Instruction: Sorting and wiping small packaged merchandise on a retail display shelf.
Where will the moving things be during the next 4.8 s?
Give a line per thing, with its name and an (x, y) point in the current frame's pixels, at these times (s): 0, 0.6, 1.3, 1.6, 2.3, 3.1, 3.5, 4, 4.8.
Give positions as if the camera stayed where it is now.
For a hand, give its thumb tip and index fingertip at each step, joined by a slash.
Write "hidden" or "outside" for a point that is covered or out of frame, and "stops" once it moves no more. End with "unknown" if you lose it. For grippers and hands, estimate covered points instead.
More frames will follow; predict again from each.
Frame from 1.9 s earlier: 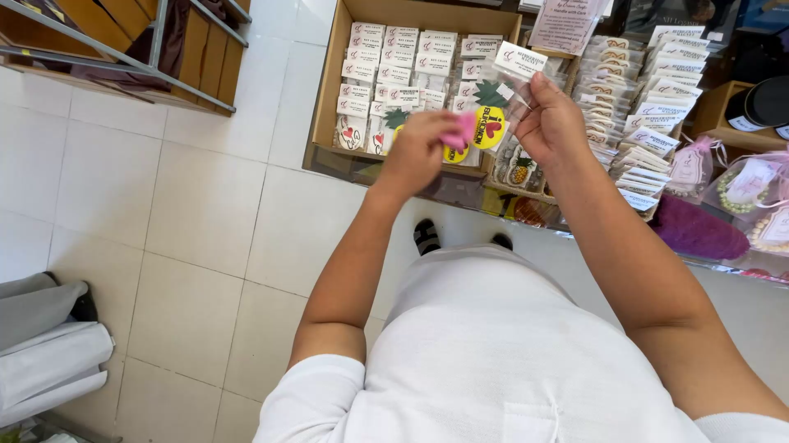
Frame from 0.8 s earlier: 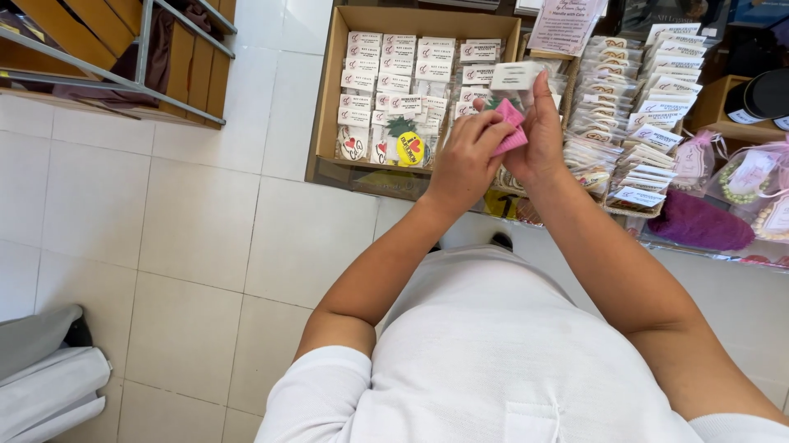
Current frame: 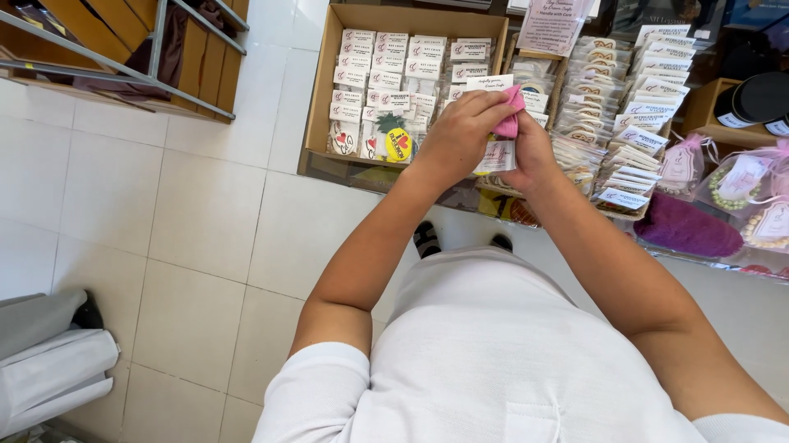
pink cloth: (509, 112) (499, 146) (468, 131) (443, 122) (407, 90) (422, 109) (431, 124) (430, 107) (370, 94)
yellow pineapple souvenir packet: (493, 127) (522, 108) (478, 119) (460, 119) (453, 105) (440, 108) (449, 118) (447, 118) (445, 142)
yellow pineapple souvenir packet: (393, 130) (393, 130) (393, 130) (393, 130) (393, 130) (393, 130) (393, 130) (393, 130) (404, 116)
left hand: (486, 124)/(515, 101) (478, 157)/(502, 131) (483, 123)/(482, 114) (449, 111)/(458, 101) (413, 56)/(420, 45) (439, 90)/(456, 70) (445, 103)/(458, 88) (444, 80)/(449, 66) (362, 80)/(366, 70)
right hand: (514, 100)/(490, 99) (563, 78)/(518, 75) (525, 85)/(489, 80) (488, 90)/(493, 77) (478, 100)/(473, 96) (469, 103)/(473, 92) (478, 110)/(482, 79) (464, 118)/(456, 98) (428, 97)/(438, 86)

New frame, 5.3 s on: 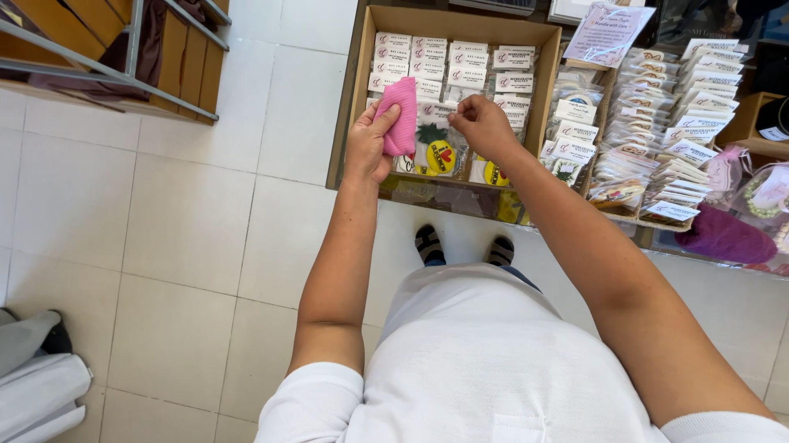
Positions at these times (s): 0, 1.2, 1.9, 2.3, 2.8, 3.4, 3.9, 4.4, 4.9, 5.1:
pink cloth: (398, 117) (457, 118) (467, 122) (463, 108) (486, 118) (434, 136) (418, 164) (436, 163) stops
yellow pineapple souvenir packet: (438, 140) (472, 124) (469, 139) (470, 149) (473, 133) (461, 116) (458, 108) (463, 109) stops
left hand: (393, 105)/(396, 95) (441, 140)/(454, 117) (450, 142)/(468, 114) (452, 132)/(465, 104) (469, 139)/(486, 117) (418, 156)/(434, 136) (402, 133)/(408, 121) (433, 129)/(433, 118) stops
right hand: (450, 116)/(458, 117) (494, 88)/(486, 91) (483, 100)/(474, 107) (477, 110)/(466, 112) (482, 105)/(469, 106) (488, 85)/(478, 86) (490, 76)/(478, 73) (495, 76)/(483, 75) (499, 77)/(489, 76) (500, 77)/(487, 70)

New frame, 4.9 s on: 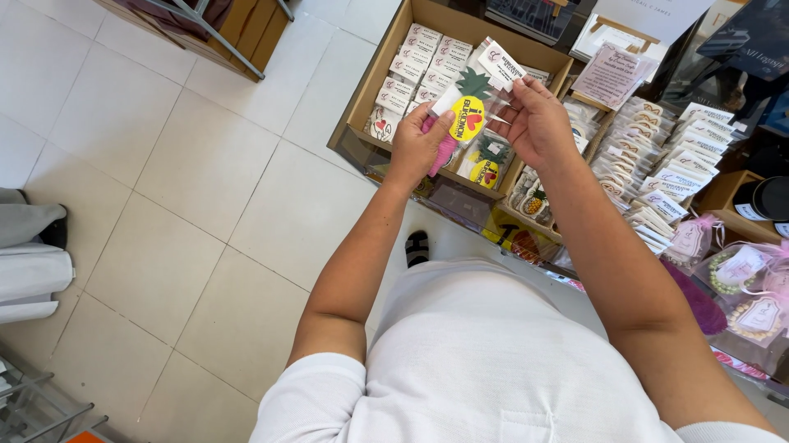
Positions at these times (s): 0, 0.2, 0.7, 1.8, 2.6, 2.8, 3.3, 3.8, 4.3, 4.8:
pink cloth: (441, 145) (441, 146) (471, 109) (482, 116) (480, 96) (493, 103) (490, 108) (499, 132) (487, 132) (472, 132)
yellow pineapple souvenir packet: (476, 96) (475, 95) (495, 102) (485, 126) (486, 128) (489, 129) (493, 130) (496, 119) (512, 122) (505, 125)
left hand: (450, 114)/(451, 104) (450, 113)/(450, 103) (480, 130)/(476, 115) (456, 123)/(485, 108) (461, 116)/(480, 92) (472, 120)/(491, 100) (470, 117)/(496, 97) (478, 144)/(500, 135) (480, 132)/(495, 98) (490, 113)/(493, 105)
right hand: (519, 81)/(511, 78) (520, 81)/(511, 73) (534, 84)/(494, 88) (487, 132)/(481, 111) (485, 136)/(475, 113) (488, 134)/(482, 115) (517, 99)/(478, 108) (555, 81)/(479, 97) (524, 91)/(516, 76) (498, 103)/(522, 85)

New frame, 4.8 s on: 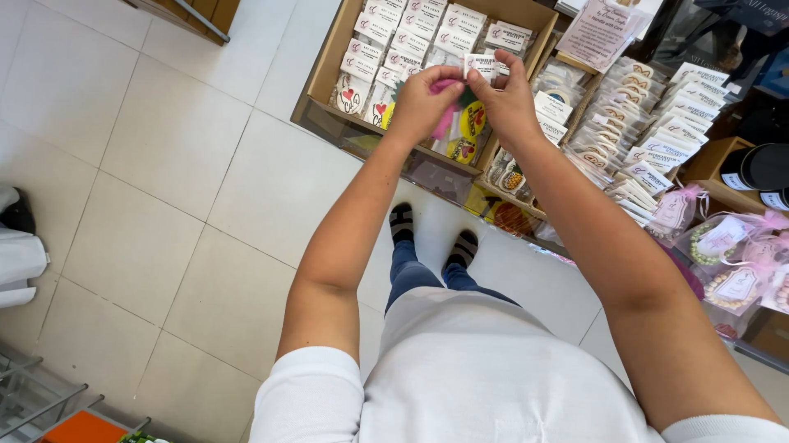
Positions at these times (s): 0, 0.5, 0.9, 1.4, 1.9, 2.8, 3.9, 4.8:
pink cloth: (444, 107) (416, 96) (393, 87) (364, 75) (377, 89) (377, 87) (433, 103) (434, 85)
yellow pineapple souvenir packet: (476, 101) (466, 122) (455, 125) (459, 139) (459, 139) (459, 139) hidden hidden
yellow pineapple souvenir packet: (393, 106) (393, 106) (393, 106) (393, 106) (393, 106) (409, 102) (469, 133) hidden
left hand: (461, 86)/(465, 76) (448, 98)/(454, 94) (450, 99)/(450, 94) (350, 63)/(352, 43) (359, 54)/(369, 44) (356, 51)/(373, 47) (436, 104)/(419, 64) (437, 101)/(433, 73)
right hand: (471, 74)/(496, 52) (473, 90)/(491, 60) (464, 99)/(467, 77) (438, 100)/(438, 88) (426, 94)/(433, 77) (435, 102)/(445, 84) (485, 131)/(493, 101) (450, 86)/(433, 86)

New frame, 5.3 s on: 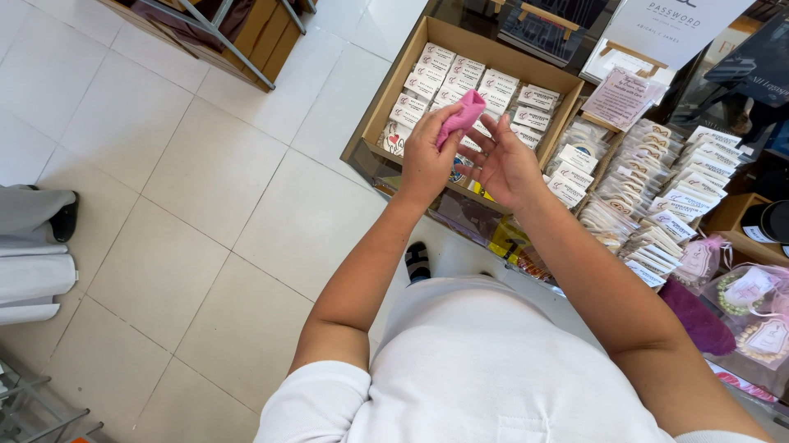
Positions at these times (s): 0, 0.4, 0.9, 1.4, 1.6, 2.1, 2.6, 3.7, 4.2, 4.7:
pink cloth: (461, 117) (453, 131) (426, 127) (423, 125) (427, 125) (426, 138) (418, 135) (416, 129) stops
round blue keychain packet: (457, 170) (457, 170) (457, 170) (460, 168) (460, 168) (460, 160) (464, 147) (453, 161) stops
left hand: (461, 129)/(460, 106) (447, 142)/(458, 124) (403, 104)/(415, 97) (404, 99)/(416, 94) (407, 99)/(420, 94) (418, 108)/(429, 115) (407, 106)/(418, 111) (403, 101)/(414, 105) stops
right hand: (510, 115)/(477, 119) (529, 106)/(501, 112) (472, 150)/(474, 139) (471, 170)/(477, 159) (468, 170)/(476, 159) (469, 162)/(480, 157) (472, 147)/(486, 138) (480, 148)/(489, 141) (480, 147)/(493, 126) (489, 138)/(499, 125)

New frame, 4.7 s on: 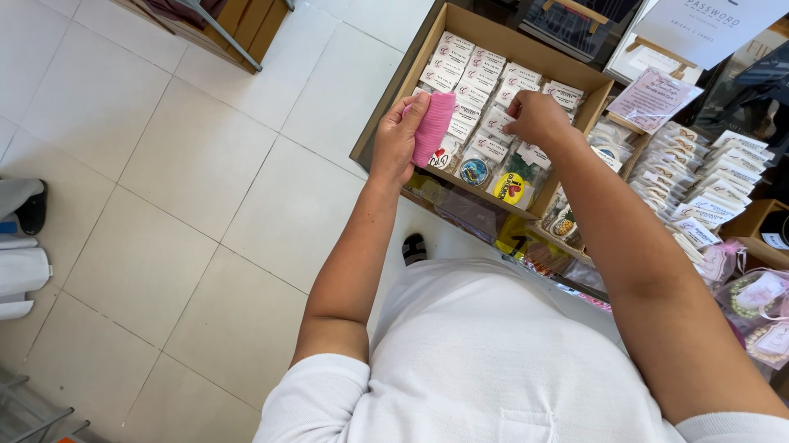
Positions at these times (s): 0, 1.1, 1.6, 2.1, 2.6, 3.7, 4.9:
pink cloth: (433, 127) (417, 127) (360, 135) (377, 139) (383, 134) (442, 116) (392, 78)
white red-heart keychain packet: (444, 150) (444, 150) (444, 150) (444, 150) (448, 152) (458, 130) (483, 148)
left hand: (420, 96)/(431, 99) (405, 113)/(404, 102) (346, 116)/(350, 120) (368, 117)/(385, 114) (374, 97)/(388, 115) (427, 131)/(444, 107) (387, 78)/(395, 60)
right hand: (504, 133)/(515, 119) (479, 122)/(477, 113) (460, 125)/(463, 112) (440, 136)/(447, 110) (449, 145)/(459, 128) (466, 120)/(461, 123) (497, 134)/(494, 135)

